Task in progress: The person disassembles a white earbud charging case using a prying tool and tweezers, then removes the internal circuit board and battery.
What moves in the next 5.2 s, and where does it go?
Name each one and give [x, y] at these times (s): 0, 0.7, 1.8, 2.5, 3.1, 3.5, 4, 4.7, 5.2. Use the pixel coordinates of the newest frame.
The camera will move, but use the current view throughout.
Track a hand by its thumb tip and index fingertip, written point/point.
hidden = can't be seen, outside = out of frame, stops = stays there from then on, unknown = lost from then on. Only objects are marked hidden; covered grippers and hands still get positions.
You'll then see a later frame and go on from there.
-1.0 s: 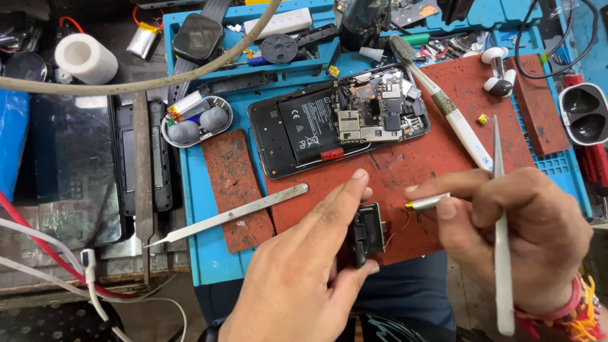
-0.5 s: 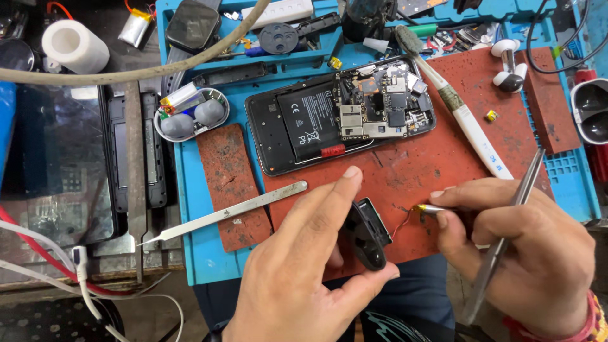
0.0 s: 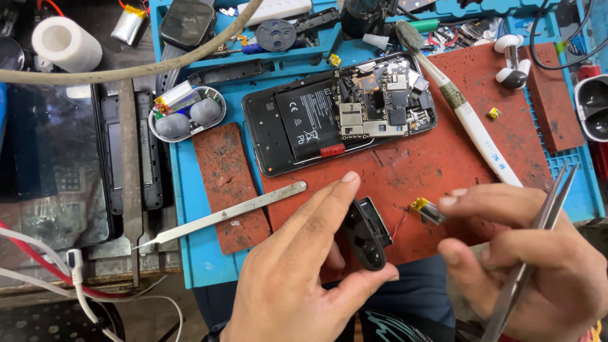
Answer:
black earbud case insert: [366, 234] [366, 234] [367, 235] [369, 237] [370, 238] [370, 238] [371, 240] [368, 244] [366, 247]
metal tweezers: [530, 252] [458, 266] [486, 250] [503, 284] [490, 288] [490, 288] [470, 289] [484, 280] [512, 259]
left hand: [389, 279]/[350, 174] [386, 286]/[348, 173] [386, 278]/[349, 175] [395, 287]/[345, 193] [395, 289]/[350, 196] [392, 284]/[353, 196] [369, 268]/[362, 192] [383, 268]/[373, 196] [384, 266]/[374, 197]
right hand: [436, 240]/[490, 242] [392, 261]/[440, 270] [413, 239]/[466, 249] [453, 273]/[484, 259] [445, 285]/[460, 283] [436, 284]/[457, 273] [444, 307]/[445, 280] [435, 261]/[468, 262] [464, 212]/[492, 224]

